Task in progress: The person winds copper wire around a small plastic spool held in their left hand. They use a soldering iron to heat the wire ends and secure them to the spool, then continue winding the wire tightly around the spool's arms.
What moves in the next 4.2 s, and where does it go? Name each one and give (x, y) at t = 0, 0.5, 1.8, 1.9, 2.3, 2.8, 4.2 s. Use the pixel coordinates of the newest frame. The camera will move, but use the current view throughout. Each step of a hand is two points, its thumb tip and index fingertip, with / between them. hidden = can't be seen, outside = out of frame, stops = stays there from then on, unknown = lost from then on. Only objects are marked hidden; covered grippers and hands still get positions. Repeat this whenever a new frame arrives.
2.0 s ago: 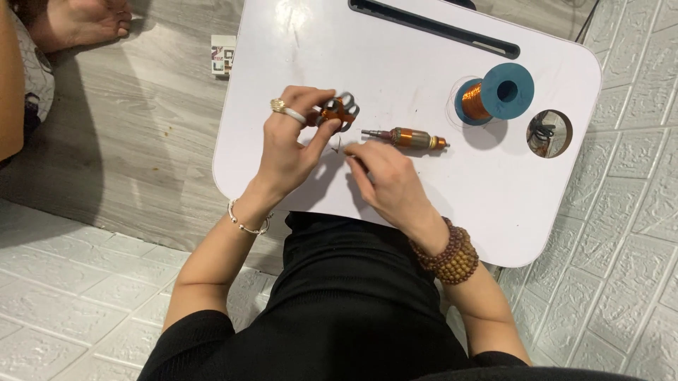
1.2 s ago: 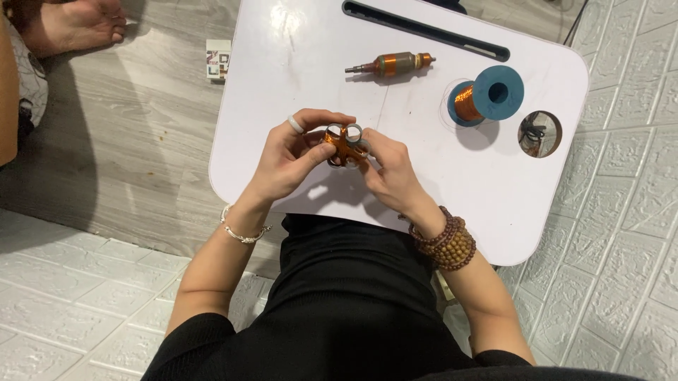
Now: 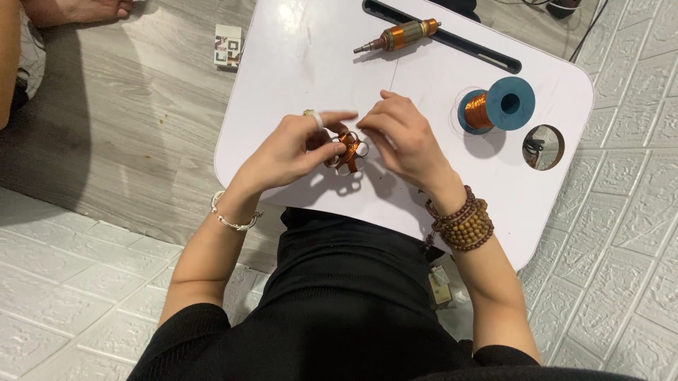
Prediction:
grey multi-ring spool wound with copper wire: (346, 151) (347, 118) (352, 107) (351, 99) (340, 105) (347, 167) (326, 161)
left hand: (341, 146)/(355, 117) (338, 118)/(339, 85) (347, 115)/(344, 72) (348, 107)/(344, 67) (344, 119)/(358, 93) (338, 159)/(359, 141) (334, 163)/(346, 125)
right hand: (362, 124)/(359, 122) (354, 139)/(351, 135) (354, 127)/(347, 126) (352, 134)/(346, 132) (353, 139)/(351, 135) (371, 131)/(364, 131) (360, 88)/(350, 72)

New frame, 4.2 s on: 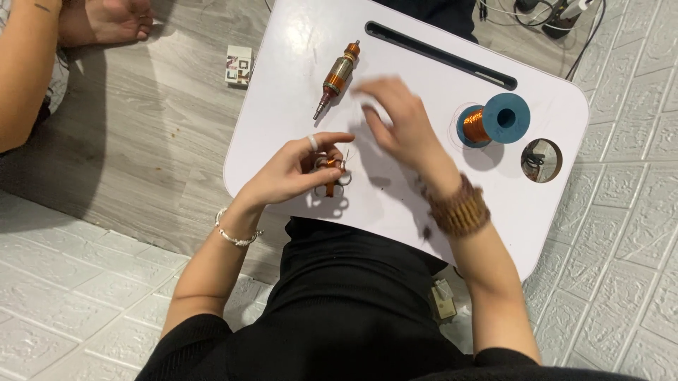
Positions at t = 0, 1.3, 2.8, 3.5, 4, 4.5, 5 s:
grey multi-ring spool wound with copper wire: (331, 174) (353, 162) (398, 77) (386, 84) (386, 145) (392, 97) (380, 100)
motor armature with copper windings: (338, 76) (410, 45) (400, 68) stops
left hand: (337, 175)/(350, 139) (363, 163)/(366, 144) (391, 87)/(399, 52) (375, 92)/(400, 67) (375, 138)/(398, 103) (383, 100)/(393, 63) (370, 104)/(396, 79)
right hand: (363, 104)/(353, 90) (409, 54)/(420, 28) (388, 139)/(388, 122) (404, 134)/(400, 125) (408, 124)/(400, 126) (382, 130)/(378, 123) (393, 130)/(391, 124)

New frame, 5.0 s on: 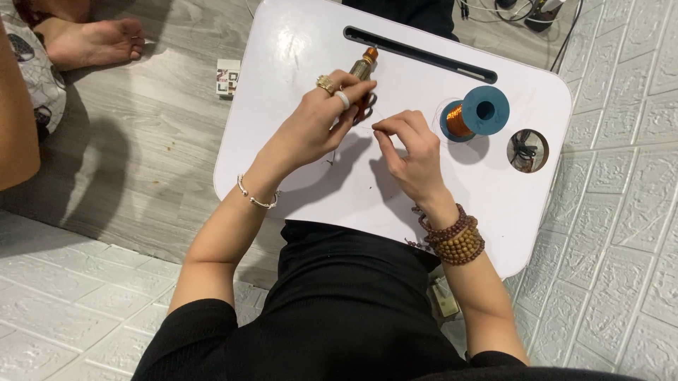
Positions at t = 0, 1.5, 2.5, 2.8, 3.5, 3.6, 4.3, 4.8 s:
grey multi-ring spool wound with copper wire: (361, 106) (397, 114) (470, 55) (474, 59) (492, 65) (484, 69) (394, 170) (440, 138)
motor armature with copper windings: (360, 71) (309, 69) (349, 123) (353, 130) (338, 114) (335, 99) outside (412, 101)
left hand: (352, 110)/(375, 85) (335, 82)/(327, 46) (361, 139)/(366, 129) (364, 146)/(372, 134) (364, 128)/(364, 121) (358, 107)/(364, 106) (443, 3)/outside (410, 125)/(412, 126)
right hand: (377, 133)/(374, 128) (393, 135)/(396, 115) (476, 73)/(468, 78) (461, 74)/(455, 68) (489, 81)/(487, 85) (483, 84)/(479, 90) (402, 186)/(398, 189) (442, 162)/(427, 143)

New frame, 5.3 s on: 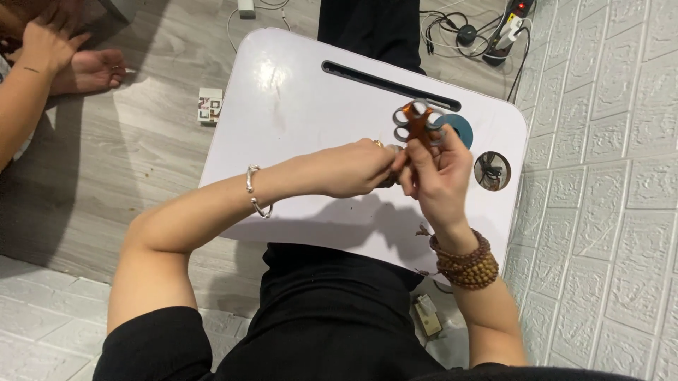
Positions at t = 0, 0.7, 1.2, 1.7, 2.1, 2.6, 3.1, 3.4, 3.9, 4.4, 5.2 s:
grey multi-ring spool wound with copper wire: (417, 123) (422, 126) (438, 117) (414, 121) (372, 162) (386, 154) (387, 143) (392, 136) (401, 128) (397, 130) (378, 151)
motor armature with copper windings: (386, 175) (378, 184) (379, 201) (395, 196) (367, 111) (367, 137) (368, 145) (368, 149) (376, 163) (377, 171) (386, 143)
left hand: (392, 165)/(382, 178) (376, 194)/(388, 179) (388, 208)/(387, 199) (389, 202)/(395, 169) (376, 126)/(375, 98) (373, 143)/(377, 136) (368, 160)/(355, 162) (359, 166)/(365, 152) (372, 173)/(376, 156) (366, 174)/(374, 158) (381, 151)/(380, 126)
right hand: (414, 139)/(413, 138) (417, 138)/(420, 145) (431, 127)/(432, 133) (412, 129)/(414, 135) (376, 178)/(376, 182) (385, 171)/(382, 169) (388, 153)/(387, 153) (394, 148)/(392, 146) (399, 141)/(399, 141) (400, 144)/(398, 144) (384, 157)/(384, 162)

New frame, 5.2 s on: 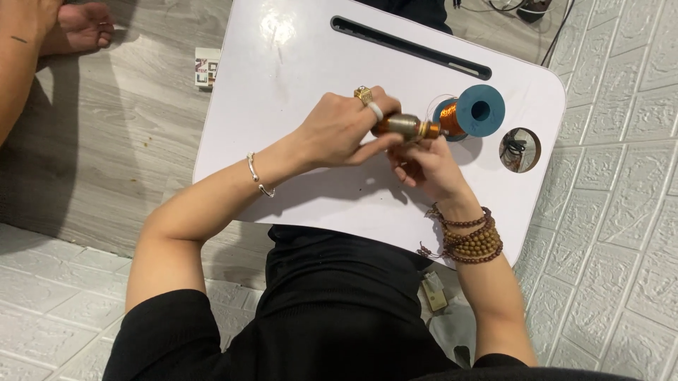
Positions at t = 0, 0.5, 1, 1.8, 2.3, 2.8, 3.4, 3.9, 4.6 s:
grey multi-ring spool wound with copper wire: (391, 133) (378, 147) (386, 142) (414, 109) (411, 103) (412, 106) (390, 134) (383, 143) (409, 124)
motor armature with copper windings: (400, 127) (389, 120) (375, 132) (390, 154) (383, 158) (396, 130) (388, 104) (387, 105) hidden
left hand: (395, 136)/(394, 107) (388, 104)/(384, 116) (386, 119)/(383, 125) (381, 160)/(388, 144) (382, 177)/(373, 144) (394, 141)/(412, 118) (391, 115)/(389, 112) (390, 96)/(383, 117) (388, 129)/(377, 137)
right hand: (397, 141)/(397, 146) (384, 160)/(392, 169) (389, 156)/(397, 164) (419, 129)/(414, 131) (413, 121)/(407, 123) (422, 118)/(413, 125) (404, 140)/(406, 149) (401, 149)/(403, 158) (427, 145)/(421, 155)

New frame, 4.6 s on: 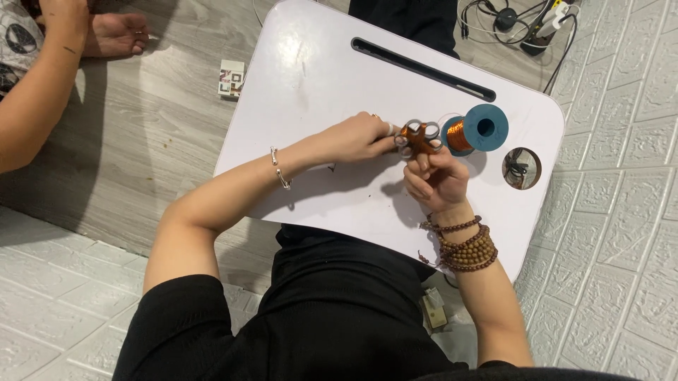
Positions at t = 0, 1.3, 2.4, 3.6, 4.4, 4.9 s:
grey multi-ring spool wound with copper wire: (417, 139) (420, 130) (403, 155) (396, 150) (408, 131) (417, 118)
motor armature with copper windings: hidden (393, 161) (386, 135) (385, 129) (387, 157) (392, 161)
left hand: (398, 142)/(386, 150) (389, 175)/(393, 161) (398, 148)/(397, 128) (400, 129)/(399, 127) (384, 168)/(380, 155) (378, 164)/(393, 150)
right hand: (434, 159)/(427, 168) (433, 139)/(421, 151) (405, 146)/(402, 160) (414, 149)/(418, 167) (422, 143)/(406, 152) (426, 133)/(413, 139)

